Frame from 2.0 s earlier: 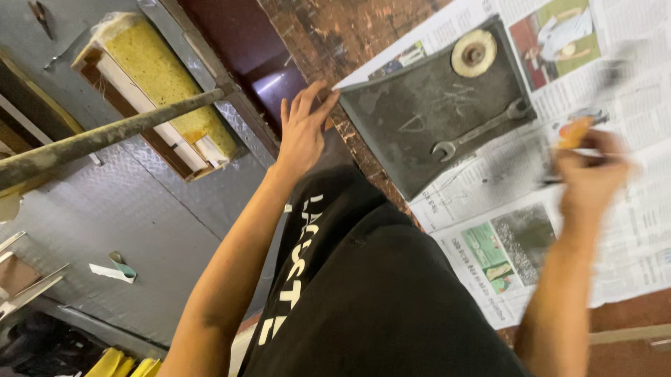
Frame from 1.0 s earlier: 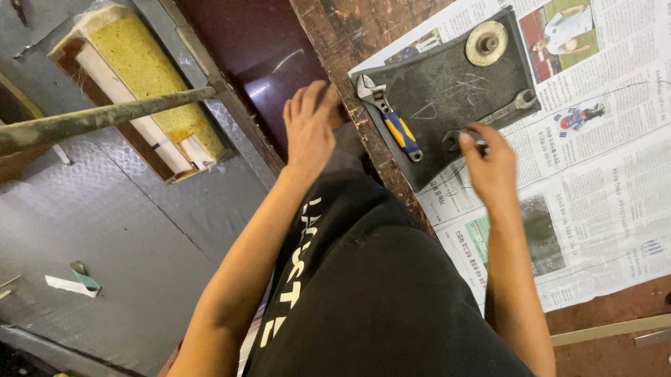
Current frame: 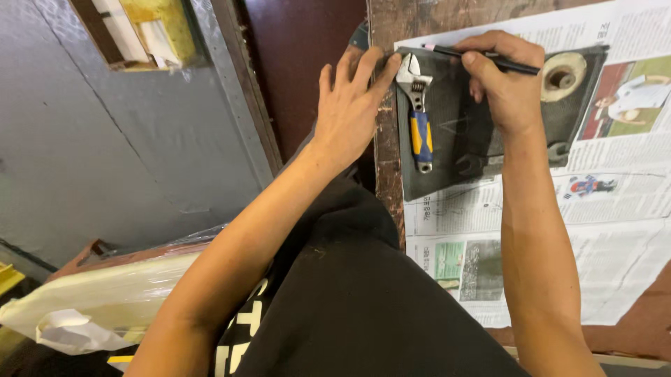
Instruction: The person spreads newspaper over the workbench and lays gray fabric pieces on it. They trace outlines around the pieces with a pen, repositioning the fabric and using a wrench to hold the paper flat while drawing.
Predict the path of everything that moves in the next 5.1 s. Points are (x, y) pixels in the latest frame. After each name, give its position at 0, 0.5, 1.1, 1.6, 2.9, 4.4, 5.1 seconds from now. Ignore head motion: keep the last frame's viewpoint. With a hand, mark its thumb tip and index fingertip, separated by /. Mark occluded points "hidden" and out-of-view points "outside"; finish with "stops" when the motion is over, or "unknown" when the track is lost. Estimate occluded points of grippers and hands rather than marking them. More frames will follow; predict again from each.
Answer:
black pen with pink tip: (482, 59) (470, 57) (450, 54) (463, 50) (496, 66) (549, 90) (593, 91)
left hand: (369, 105)/(395, 56) (370, 103)/(397, 54) (370, 103)/(397, 55) (368, 104)/(396, 56) (427, 124)/(434, 71) (437, 113)/(471, 66) (445, 112)/(481, 66)
right hand: (467, 57)/(462, 49) (453, 56)/(448, 48) (436, 54)/(430, 45) (445, 53)/(438, 46) (481, 63)/(473, 57) (528, 84)/(526, 69) (580, 82)/(580, 69)

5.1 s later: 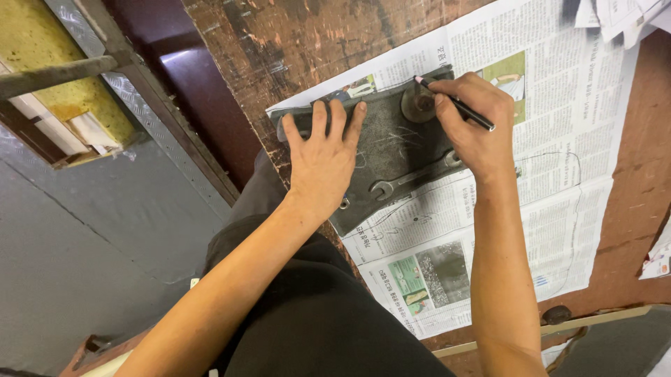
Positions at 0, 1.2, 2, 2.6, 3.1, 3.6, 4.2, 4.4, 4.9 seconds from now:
black pen with pink tip: (455, 103) (493, 94) (475, 105) (459, 106) (480, 105) (478, 108) (502, 129) (513, 180) (477, 192)
left hand: (344, 147)/(358, 102) (413, 119)/(431, 81) (412, 126)/(427, 79) (413, 129)/(421, 90) (409, 131)/(427, 83) (405, 132)/(429, 82) (397, 132)/(428, 79) (402, 141)/(426, 85) (402, 145)/(423, 79)
right hand: (441, 97)/(438, 86) (480, 89)/(473, 78) (461, 98)/(461, 85) (454, 97)/(452, 84) (470, 93)/(468, 82) (466, 97)/(465, 85) (491, 121)/(486, 109) (508, 173)/(499, 158) (472, 184)/(467, 175)

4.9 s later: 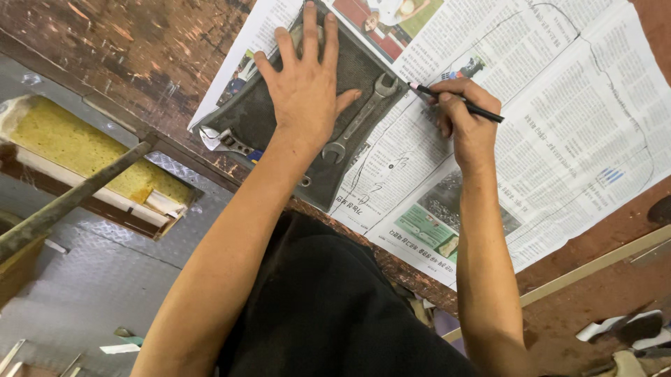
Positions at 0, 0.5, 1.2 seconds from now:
black pen with pink tip: (456, 103) (440, 101) (469, 118)
left hand: (355, 94)/(327, 17) (351, 92)/(323, 15) (343, 93)/(339, 27)
right hand: (446, 97)/(436, 90) (427, 97)/(422, 88) (461, 113)/(449, 99)

